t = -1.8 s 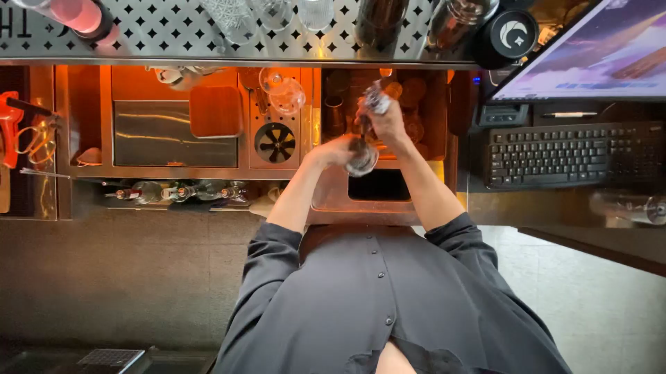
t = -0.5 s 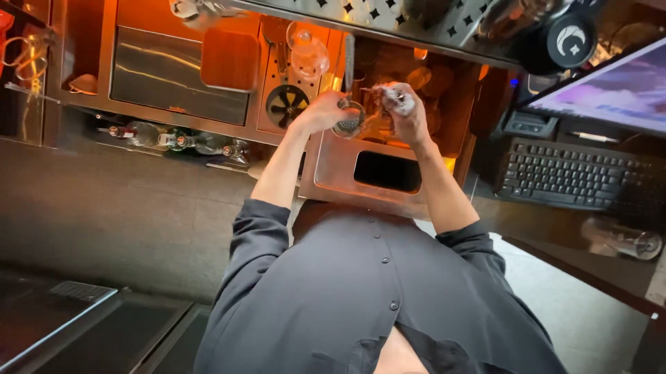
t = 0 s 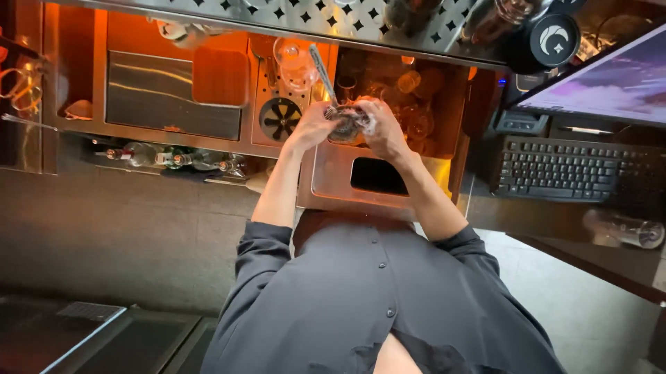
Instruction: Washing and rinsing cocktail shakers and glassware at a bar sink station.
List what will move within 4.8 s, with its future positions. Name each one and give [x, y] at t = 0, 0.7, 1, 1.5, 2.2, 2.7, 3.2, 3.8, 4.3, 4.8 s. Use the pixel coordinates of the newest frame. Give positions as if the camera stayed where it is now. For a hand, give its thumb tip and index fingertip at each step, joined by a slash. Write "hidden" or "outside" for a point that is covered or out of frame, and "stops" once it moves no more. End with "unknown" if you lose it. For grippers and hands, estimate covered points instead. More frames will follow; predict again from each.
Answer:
metal cocktail strainer with spring: [344, 123] [355, 125] [350, 128] [324, 125] [261, 119] [258, 117] [254, 118] [263, 112] [292, 101] [290, 94]
soapy dark scrubber: [351, 116] [375, 104] [425, 86] [420, 98] [345, 97] [333, 107] [322, 111] [326, 121] [312, 98] [301, 114]
left hand: [347, 123]/[346, 117] [359, 123]/[359, 116] [356, 128]/[355, 124] [331, 125]/[330, 122] [263, 118]/[256, 104] [257, 114]/[250, 102] [252, 115]/[245, 103] [248, 108]/[252, 93] [270, 92]/[288, 80] [259, 85]/[276, 63]
right hand: [359, 120]/[355, 107] [365, 103]/[369, 95] [416, 72]/[419, 69] [415, 86]/[417, 82] [351, 76]/[347, 82] [329, 88]/[328, 88] [322, 88]/[319, 97] [315, 101]/[318, 117] [313, 91]/[308, 83] [308, 116]/[297, 102]

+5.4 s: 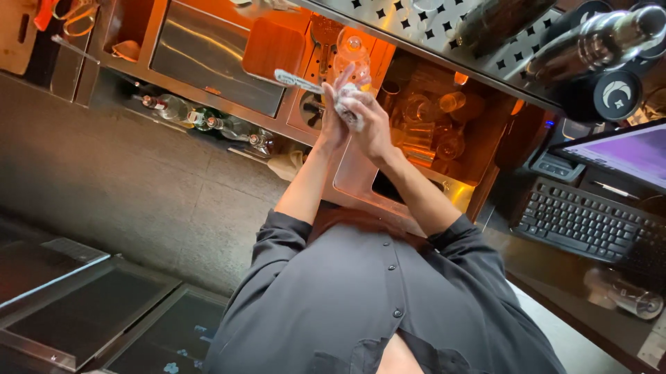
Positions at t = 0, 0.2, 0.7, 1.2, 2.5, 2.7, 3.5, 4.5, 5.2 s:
metal cocktail strainer with spring: [339, 96] [343, 93] [345, 100] [350, 121] [337, 119] [345, 103] [332, 84] [324, 81] [324, 81]
soapy dark scrubber: [349, 108] [359, 104] [354, 112] [359, 123] [431, 142] [436, 150] [433, 154] [442, 162] [443, 143]
clear drinking glass: hidden hidden hidden hidden [382, 146] [382, 146] [382, 146] [374, 150] [395, 139]
left hand: [324, 82]/[350, 62] [342, 82]/[355, 68] [333, 87]/[362, 79] [347, 105]/[362, 100] [322, 125]/[324, 122] [346, 126]/[335, 113] [345, 112]/[345, 100] [377, 143]/[376, 143] [399, 119]/[405, 130]
right hand: [347, 115]/[345, 101] [361, 103]/[364, 98] [352, 114]/[349, 108] [359, 120]/[357, 121] [446, 135]/[446, 126] [450, 142]/[449, 135] [444, 146]/[442, 140] [451, 151]/[450, 146] [455, 135]/[453, 128]

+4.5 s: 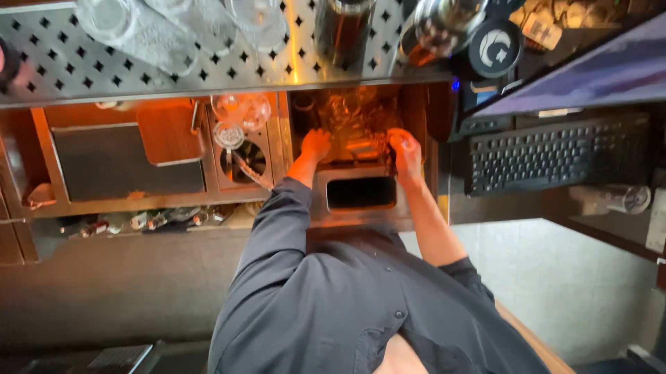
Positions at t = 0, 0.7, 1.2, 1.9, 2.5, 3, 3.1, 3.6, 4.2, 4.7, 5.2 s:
soapy dark scrubber: [388, 151] [380, 132] [331, 143] [319, 163] [326, 144] [303, 168] [309, 155] [338, 153] [366, 162] [384, 168] [386, 166]
clear drinking glass: [326, 149] [334, 143] [306, 152] [317, 141] [310, 149] [293, 146] [277, 148] [239, 102] [232, 132] stops
left hand: [324, 143]/[324, 142] [325, 124]/[339, 129] [317, 139]/[334, 132] [311, 118]/[315, 120] [315, 149]/[309, 131] [289, 135]/[286, 129] [276, 141]/[259, 129] [264, 121]/[247, 103] [308, 147]/[309, 135] [344, 136]/[337, 132] [351, 133]/[324, 119]
right hand: [392, 137]/[390, 129] [388, 120]/[384, 111] [329, 139]/[322, 129] [307, 166]/[303, 151] [328, 128]/[323, 136] [290, 169]/[287, 167] [299, 153]/[301, 157] [332, 145]/[329, 145] [363, 155]/[361, 155] [384, 163]/[381, 162] [384, 162]/[381, 161]

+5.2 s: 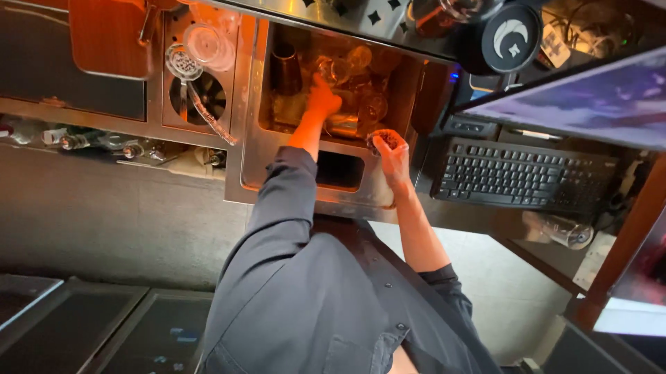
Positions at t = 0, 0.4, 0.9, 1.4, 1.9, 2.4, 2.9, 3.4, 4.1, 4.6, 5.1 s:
soapy dark scrubber: [376, 142] [376, 148] [389, 120] [367, 129] [359, 126] [347, 117] [342, 124] [327, 139] [305, 101] [326, 111] [288, 54]
clear patterned tumbler: [326, 102] [336, 96] [354, 101] [353, 99] [343, 97] [338, 99] [341, 98] [335, 94] [317, 69] [308, 85] [249, 73]
left hand: [339, 98]/[313, 75] [332, 99]/[332, 73] [343, 101]/[354, 95] [344, 96]/[347, 111] [343, 96]/[351, 100] [342, 112]/[346, 104] [339, 80]/[359, 90] [322, 74]/[327, 79] [293, 64]/[301, 58] [315, 101]/[304, 70] [260, 92]/[226, 74]
right hand: [376, 137]/[372, 135] [376, 141]/[374, 139] [391, 111]/[389, 103] [368, 103]/[358, 99] [349, 109]/[349, 110] [339, 112]/[332, 107] [336, 119]/[326, 107] [305, 152]/[293, 123] [301, 95]/[304, 103] [332, 80]/[309, 85] [285, 27]/[284, 33]

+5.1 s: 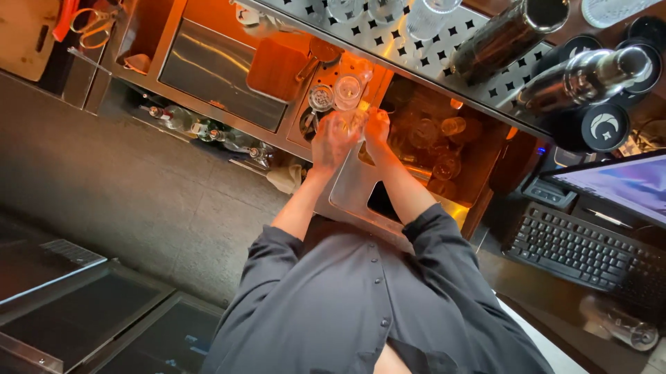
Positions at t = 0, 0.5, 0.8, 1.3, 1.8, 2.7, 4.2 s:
soapy dark scrubber: [370, 125] [399, 149] [415, 179] [441, 192] [451, 191] [453, 190] [423, 177]
clear patterned tumbler: [347, 125] [341, 110] [333, 114] [357, 110] stops
steel shaker tin: hidden [377, 133] [377, 133] [377, 133] [391, 143] [402, 143] [415, 156]
left hand: [356, 135]/[338, 116] [357, 113]/[340, 89] [347, 117]/[329, 92] [382, 149]/[383, 134] [402, 150]/[400, 128] [413, 156]/[413, 138] [407, 132]/[409, 132]
right hand: [375, 106]/[372, 111] [402, 136]/[398, 136] [421, 169]/[417, 166] [450, 180]/[446, 177] [458, 179]/[452, 178] [457, 179]/[454, 177] [422, 172]/[416, 154]

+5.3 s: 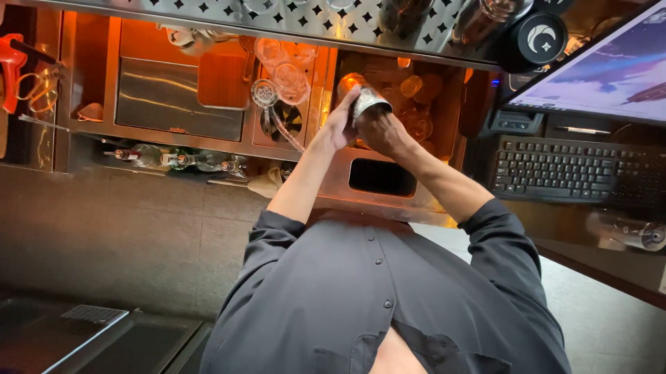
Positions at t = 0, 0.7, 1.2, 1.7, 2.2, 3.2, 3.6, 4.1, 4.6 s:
soapy dark scrubber: hidden hidden hidden outside [439, 50] [407, 108] [404, 106] hidden hidden
steel shaker tin: [363, 101] [347, 100] [335, 25] [339, 17] outside [383, 10] stops
steel shaker tin: [404, 17] [404, 17] [405, 21] [407, 26] [442, 66] [391, 134] [346, 117] [356, 120] [378, 122]
left hand: [355, 86]/[374, 97] [364, 110]/[346, 83] [361, 37]/[323, 2] [368, 27]/outside outside [404, 150]/[401, 109] [319, 99]/[341, 97] [324, 95]/[345, 95] [366, 103]/[358, 90]
right hand: [360, 130]/[355, 115] [377, 98]/[368, 93] unknown

